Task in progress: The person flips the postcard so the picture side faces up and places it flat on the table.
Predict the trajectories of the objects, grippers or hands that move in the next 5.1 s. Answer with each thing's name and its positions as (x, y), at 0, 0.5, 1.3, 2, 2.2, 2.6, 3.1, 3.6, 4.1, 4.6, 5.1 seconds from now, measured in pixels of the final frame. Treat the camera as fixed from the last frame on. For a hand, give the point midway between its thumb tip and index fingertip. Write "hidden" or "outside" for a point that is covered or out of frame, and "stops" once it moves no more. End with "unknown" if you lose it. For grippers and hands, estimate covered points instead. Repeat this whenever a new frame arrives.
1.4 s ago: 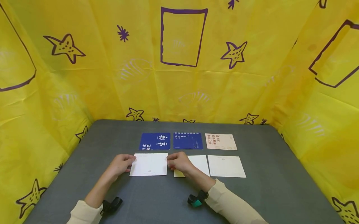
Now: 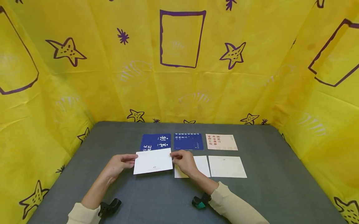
pale pink postcard with red lettering: (153, 161) (154, 157) (154, 155) (157, 154) (157, 154) (156, 156) (155, 159) (154, 161) (151, 165) stops
left hand: (132, 163) (134, 158) (133, 155) (136, 156) (136, 155) (135, 156) (134, 161) (134, 164) (133, 167) (137, 162) (155, 160)
right hand: (169, 160) (170, 158) (170, 155) (172, 152) (172, 152) (170, 153) (169, 157) (168, 160) (167, 165) (174, 162) (188, 158)

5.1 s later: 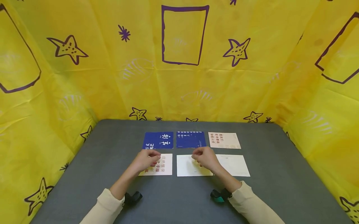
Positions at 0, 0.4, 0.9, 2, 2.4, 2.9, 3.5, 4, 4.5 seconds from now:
white postcard with green lettering: (194, 166) (194, 166) (194, 166) (194, 165) (193, 163) (193, 159) (193, 156) (193, 153) (192, 151)
left hand: (157, 158) (168, 159) (175, 162) (175, 163) (173, 162) (173, 157) (173, 157) stops
right hand: (190, 157) (200, 155) (206, 158) (206, 160) (209, 162) (207, 158) (208, 157) (208, 154) (208, 153)

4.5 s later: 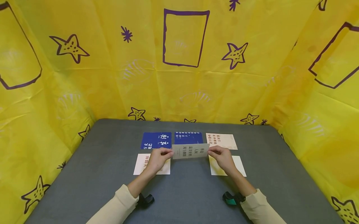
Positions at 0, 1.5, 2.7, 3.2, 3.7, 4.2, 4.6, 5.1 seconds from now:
white postcard with green lettering: (191, 151) (191, 151) (190, 159) (191, 162) stops
left hand: (171, 154) (172, 153) (171, 161) (171, 164) (174, 160) (184, 156) (196, 160) (206, 164)
right hand: (206, 153) (206, 152) (205, 162) (205, 165) (206, 163) (212, 162) (222, 161) (235, 162)

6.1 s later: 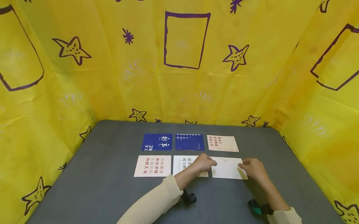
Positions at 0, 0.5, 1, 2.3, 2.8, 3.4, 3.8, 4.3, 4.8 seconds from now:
red postcard with white back: (229, 168) (229, 168) (230, 167) (228, 158) (230, 156) (229, 154) (231, 156) stops
left hand: (215, 167) (214, 166) (212, 167) (209, 159) (210, 156) stops
right hand: (241, 165) (243, 167) (245, 167) (246, 161) (247, 159) (248, 157) (249, 156) (247, 155) (245, 157)

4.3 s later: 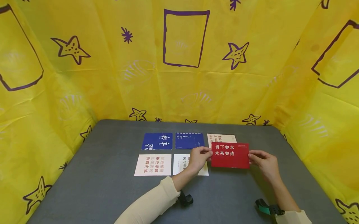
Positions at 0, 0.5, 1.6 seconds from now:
left hand: (211, 153) (211, 153) (211, 160)
right hand: (247, 153) (245, 156) (245, 161)

